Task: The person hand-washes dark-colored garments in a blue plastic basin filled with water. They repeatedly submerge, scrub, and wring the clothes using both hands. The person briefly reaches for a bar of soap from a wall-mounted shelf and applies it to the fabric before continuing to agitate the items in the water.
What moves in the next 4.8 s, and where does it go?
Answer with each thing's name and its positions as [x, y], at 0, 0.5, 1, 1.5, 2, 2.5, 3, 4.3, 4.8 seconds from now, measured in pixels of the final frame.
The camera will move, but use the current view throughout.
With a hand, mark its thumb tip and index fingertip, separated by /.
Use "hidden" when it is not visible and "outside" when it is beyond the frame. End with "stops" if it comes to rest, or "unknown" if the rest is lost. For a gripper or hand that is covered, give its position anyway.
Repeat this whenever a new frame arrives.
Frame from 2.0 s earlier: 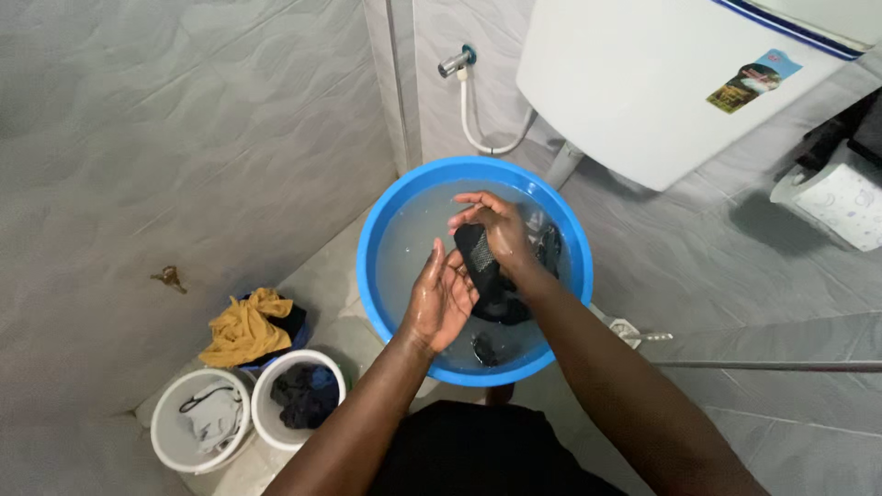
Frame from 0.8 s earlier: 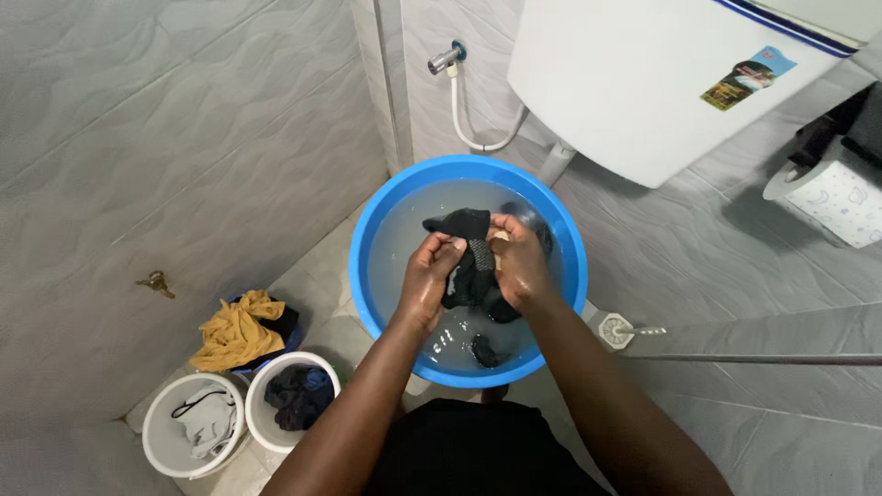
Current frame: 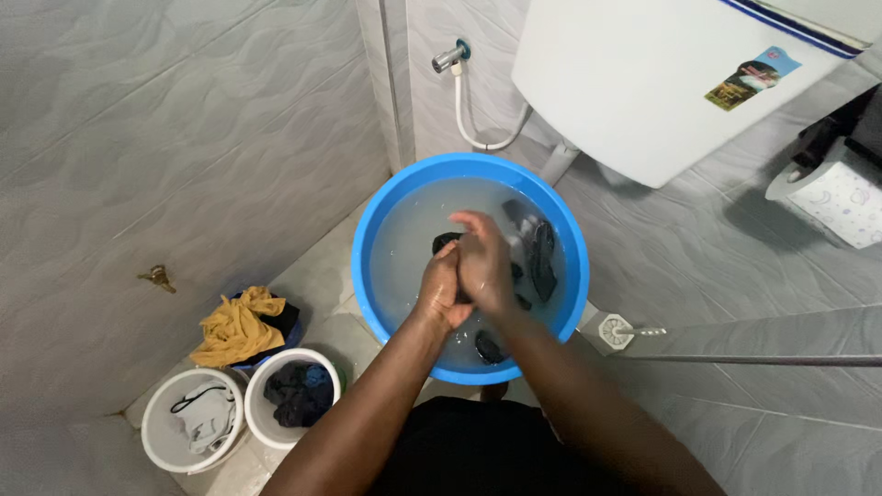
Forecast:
black sock with grey patterned patch: [453, 262] [458, 261] [458, 270] [459, 279] [461, 258] [454, 284] [465, 279] [468, 277] [434, 285]
left hand: [461, 248]/[471, 241] [440, 241]/[454, 241] [454, 245]/[468, 244] [460, 247]/[470, 252] [441, 228]/[467, 242] [455, 254]/[466, 251] [451, 260]/[459, 263] [457, 263]/[466, 255] [439, 272]/[442, 269]
right hand: [457, 248]/[449, 222] [445, 270]/[419, 250] [448, 260]/[424, 245] [467, 235]/[458, 232] [489, 241]/[478, 215] [457, 251]/[438, 235] [487, 255]/[484, 248] [488, 252]/[487, 244] [406, 291]/[406, 283]

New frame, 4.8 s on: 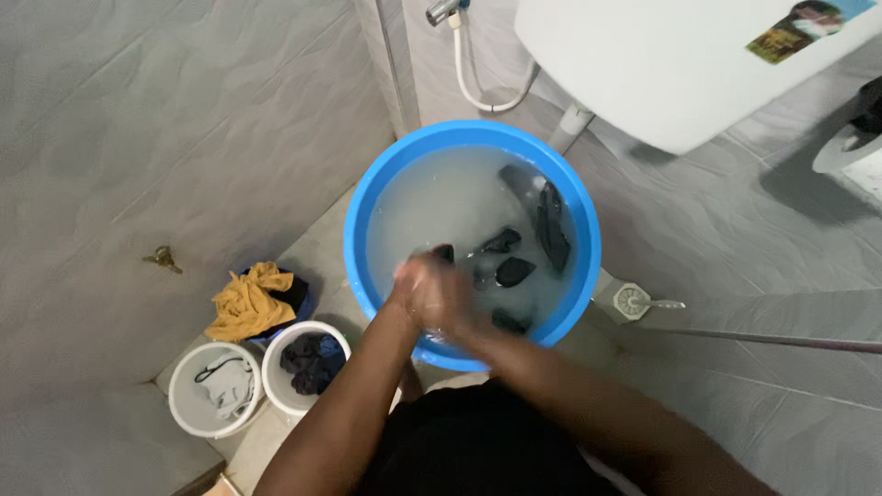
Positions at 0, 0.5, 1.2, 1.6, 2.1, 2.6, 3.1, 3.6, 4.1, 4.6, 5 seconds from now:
black sock with grey patterned patch: [438, 267] [439, 270] [448, 244] [448, 267] [432, 268] [443, 261] [452, 265] [451, 263] [452, 259] [451, 262] [441, 250]
left hand: [444, 251]/[448, 247] [427, 245]/[434, 249] [432, 234]/[443, 238] [442, 232]/[455, 235] [415, 254]/[419, 248] [442, 230]/[454, 232] [437, 233]/[447, 240] [439, 241]/[449, 244] [449, 230]/[458, 235] [427, 251]/[432, 256] [442, 234]/[451, 243]
right hand: [406, 279]/[406, 270] [454, 228]/[459, 241] [401, 254]/[411, 259] [443, 211]/[446, 207] [440, 258]/[460, 245] [431, 270]/[426, 260] [447, 220]/[457, 233] [456, 250]/[454, 239] [443, 206]/[446, 225] [473, 216]/[470, 225] [440, 243]/[444, 243]

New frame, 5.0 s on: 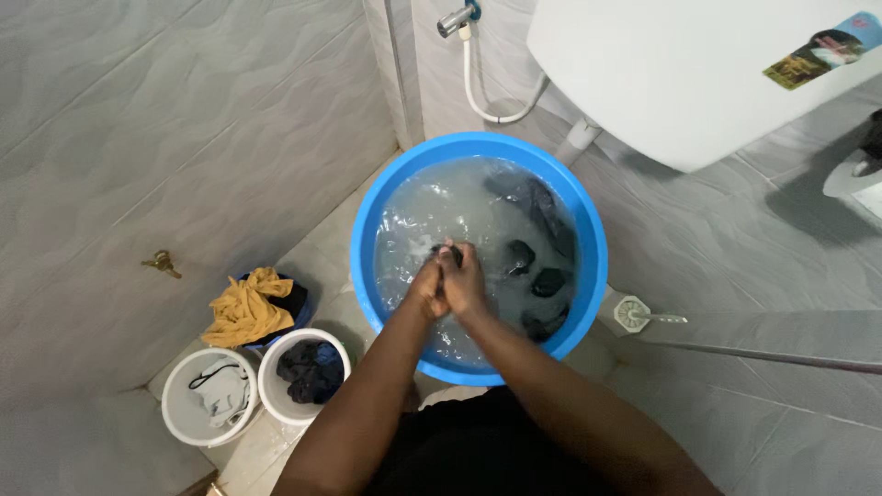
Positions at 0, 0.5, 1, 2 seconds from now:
black sock with grey patterned patch: [446, 259] [465, 280] [442, 268] hidden
left hand: [448, 243]/[457, 253] [455, 244]/[467, 249] [416, 252]/[425, 251] [425, 221]/[430, 218]
right hand: [446, 253]/[450, 253] [453, 225]/[451, 231] [463, 253]/[473, 253] [447, 225]/[433, 231]

